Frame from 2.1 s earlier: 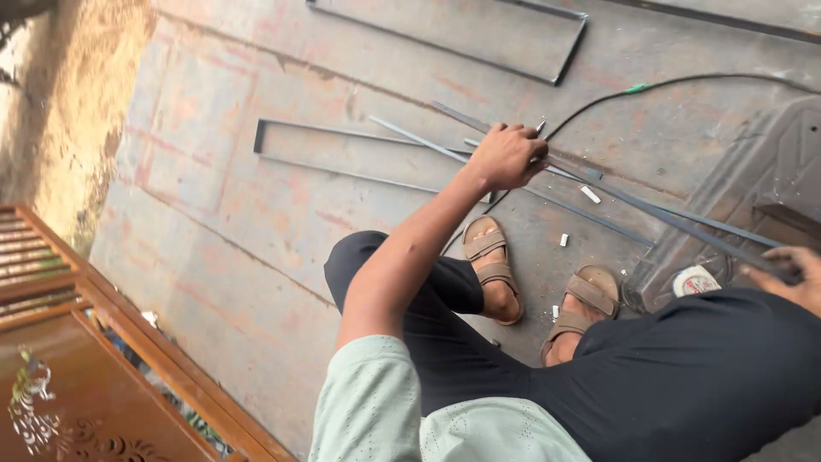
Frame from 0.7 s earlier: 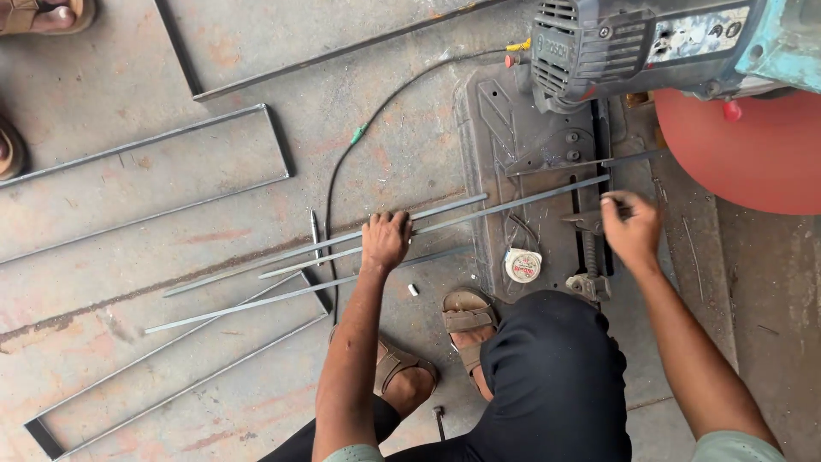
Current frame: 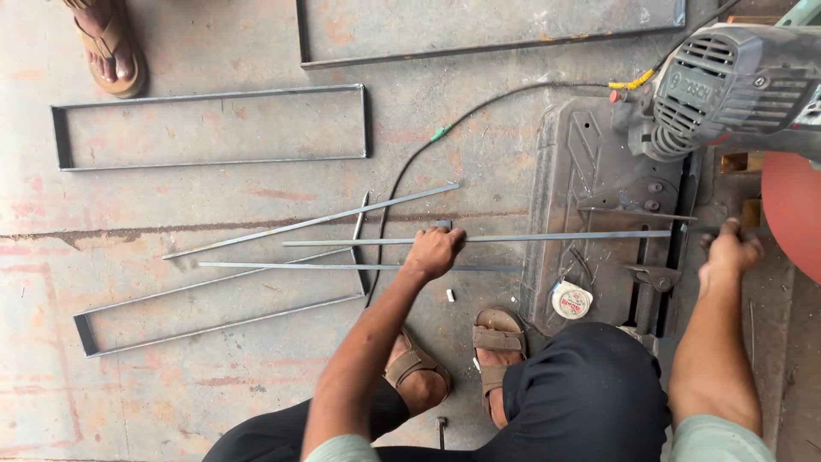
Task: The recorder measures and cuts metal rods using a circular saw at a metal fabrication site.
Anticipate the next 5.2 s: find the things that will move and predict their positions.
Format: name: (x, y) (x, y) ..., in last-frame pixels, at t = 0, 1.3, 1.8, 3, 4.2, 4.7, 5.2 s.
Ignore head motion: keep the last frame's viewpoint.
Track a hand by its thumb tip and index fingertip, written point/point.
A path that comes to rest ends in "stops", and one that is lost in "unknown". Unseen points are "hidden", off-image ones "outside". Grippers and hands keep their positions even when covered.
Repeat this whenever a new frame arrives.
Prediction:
Bosch chop saw with red disc: (757, 103) (757, 103) (757, 103) (757, 103) (757, 103) (757, 103) outside
thin flat steel strip: (476, 237) (541, 216) (539, 212) (530, 204) (535, 209) (531, 217) (495, 207)
long dark steel strip: (712, 231) (580, 219) (573, 214) (570, 206) (578, 214) (569, 221) (513, 209)
left hand: (462, 243)/(461, 239) (471, 211)/(473, 214) (475, 211)/(475, 209) (467, 194)/(469, 196) (486, 206)/(488, 200) (538, 223)/(517, 219) (478, 211)/(457, 207)
right hand: (736, 220)/(731, 223) (622, 223)/(629, 209) (621, 221)/(628, 209) (617, 214)/(619, 202) (624, 221)/(626, 207) (717, 254)/(725, 227) outside

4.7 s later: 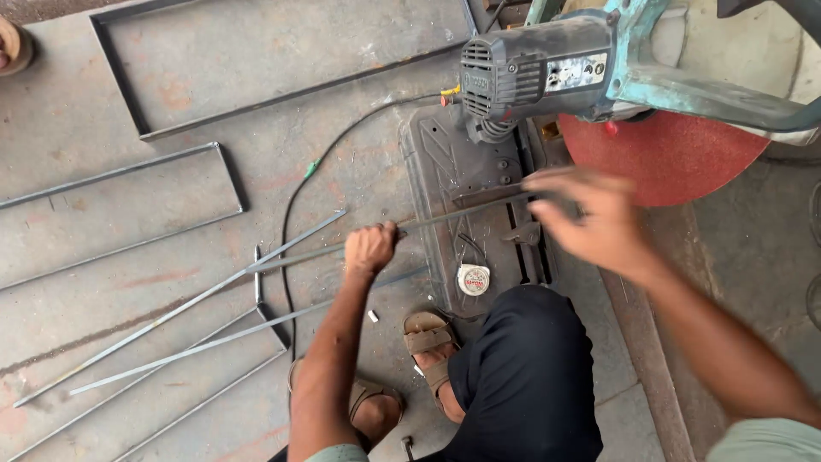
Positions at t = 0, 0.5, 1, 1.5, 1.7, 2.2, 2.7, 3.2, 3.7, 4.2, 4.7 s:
Bosch chop saw with red disc: (616, 83) (649, 96) (593, 175) (604, 178) (602, 179) (592, 178) (584, 195) (578, 224) (580, 227) (587, 213) (586, 212)
thin flat steel strip: (398, 228) (364, 229) (360, 235) (353, 238) (352, 238) (357, 234) (364, 237) (380, 232) stops
long dark steel strip: (430, 221) (380, 226) (367, 234) (359, 235) (357, 235) (363, 233) stops
left hand: (405, 231)/(387, 234) (348, 239)/(328, 242) (355, 242)/(338, 242) (350, 243)/(333, 243) (350, 242)/(331, 244) (348, 243)/(329, 245) (343, 246)/(320, 248) (336, 247)/(316, 247) stops
right hand: (536, 208)/(533, 187) (748, 13)/outside (641, 263)/(662, 217) (657, 267)/(683, 228) (652, 268)/(679, 221) (637, 263)/(666, 220) (619, 285)/(646, 247) (610, 301)/(636, 269) (605, 302)/(632, 263) stops

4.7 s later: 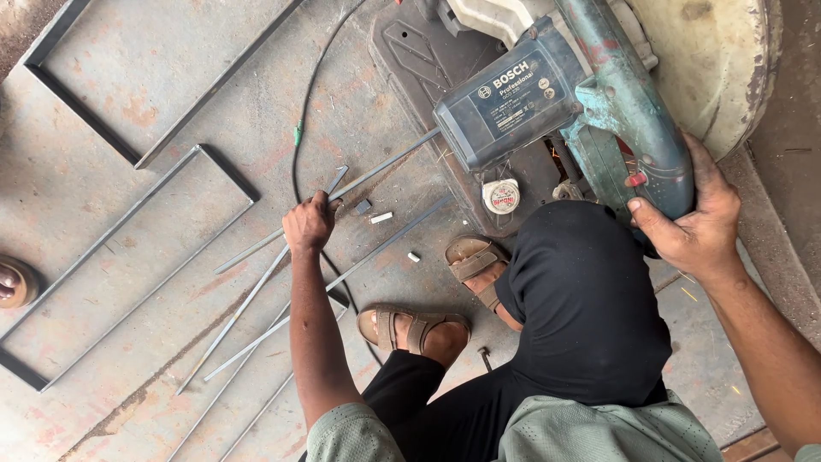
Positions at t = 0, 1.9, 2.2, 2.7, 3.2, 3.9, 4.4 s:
Bosch chop saw with red disc: (584, 83) outside stops
long dark steel strip: (369, 173) (348, 213) (330, 237) (351, 196) (356, 185) (349, 197) (355, 182)
left hand: (340, 199)/(323, 207) (310, 268)/(293, 276) (284, 309)/(282, 321) (312, 284)/(311, 288) (313, 276)/(315, 277) (307, 293)/(295, 279) (295, 293)/(290, 284)

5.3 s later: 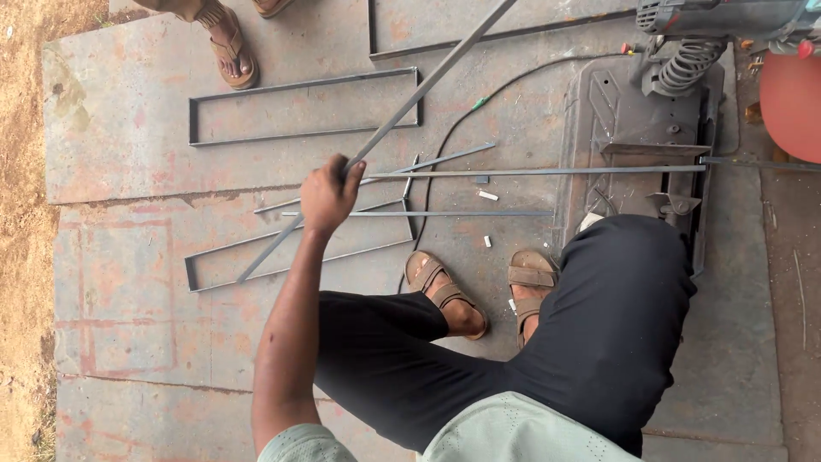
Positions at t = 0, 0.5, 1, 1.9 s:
long dark steel strip: (385, 128) (384, 188) (456, 183) (547, 176)
left hand: (367, 164)/(353, 172) (380, 198)/(364, 204) (434, 197)/(414, 206) (459, 203)/(456, 204)

